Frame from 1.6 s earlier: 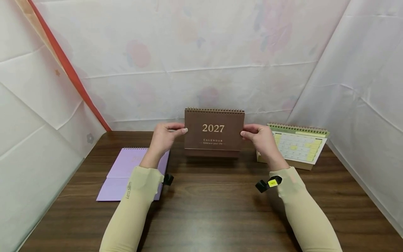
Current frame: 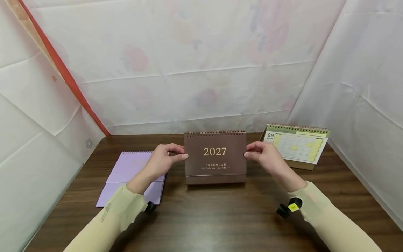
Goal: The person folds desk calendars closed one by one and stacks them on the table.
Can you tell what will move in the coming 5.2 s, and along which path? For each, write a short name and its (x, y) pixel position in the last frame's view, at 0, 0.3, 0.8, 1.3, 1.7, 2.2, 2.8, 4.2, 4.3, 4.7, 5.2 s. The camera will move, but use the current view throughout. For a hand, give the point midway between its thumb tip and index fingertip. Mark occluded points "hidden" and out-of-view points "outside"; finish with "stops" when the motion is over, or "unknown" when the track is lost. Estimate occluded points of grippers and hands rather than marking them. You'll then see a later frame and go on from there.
brown 2027 desk calendar: (215, 157) (216, 163) (216, 163) (216, 169) (215, 172) (215, 176) stops
left hand: (181, 156) (181, 162) (180, 162) (182, 161) (185, 162) (185, 168) (185, 170) (192, 197) (192, 197) (192, 196) (191, 191)
right hand: (240, 153) (241, 158) (241, 159) (240, 160) (237, 165) (234, 166) (234, 167) (229, 196) (228, 196) (228, 195) (230, 189)

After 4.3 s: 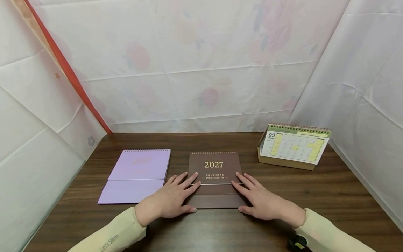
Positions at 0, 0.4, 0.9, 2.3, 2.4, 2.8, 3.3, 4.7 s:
brown 2027 desk calendar: (215, 179) (215, 179) (214, 178) (214, 177) (214, 177) (214, 176) (215, 175) (155, 173)
left hand: (193, 197) (193, 196) (192, 191) (185, 168) (184, 168) (186, 168) (186, 168) (131, 160)

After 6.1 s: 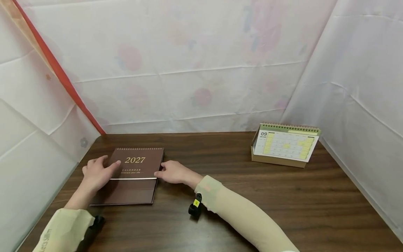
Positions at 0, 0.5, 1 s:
left hand: (106, 159) (141, 153) unknown
right hand: (151, 170) (161, 165) unknown

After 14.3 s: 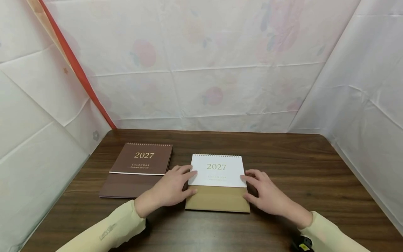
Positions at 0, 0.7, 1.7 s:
left hand: (191, 182) (194, 198) (193, 188)
right hand: (237, 187) (229, 201) (231, 195)

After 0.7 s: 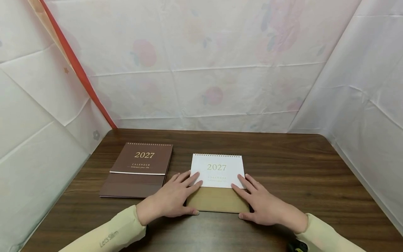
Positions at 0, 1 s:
left hand: (195, 198) (193, 188)

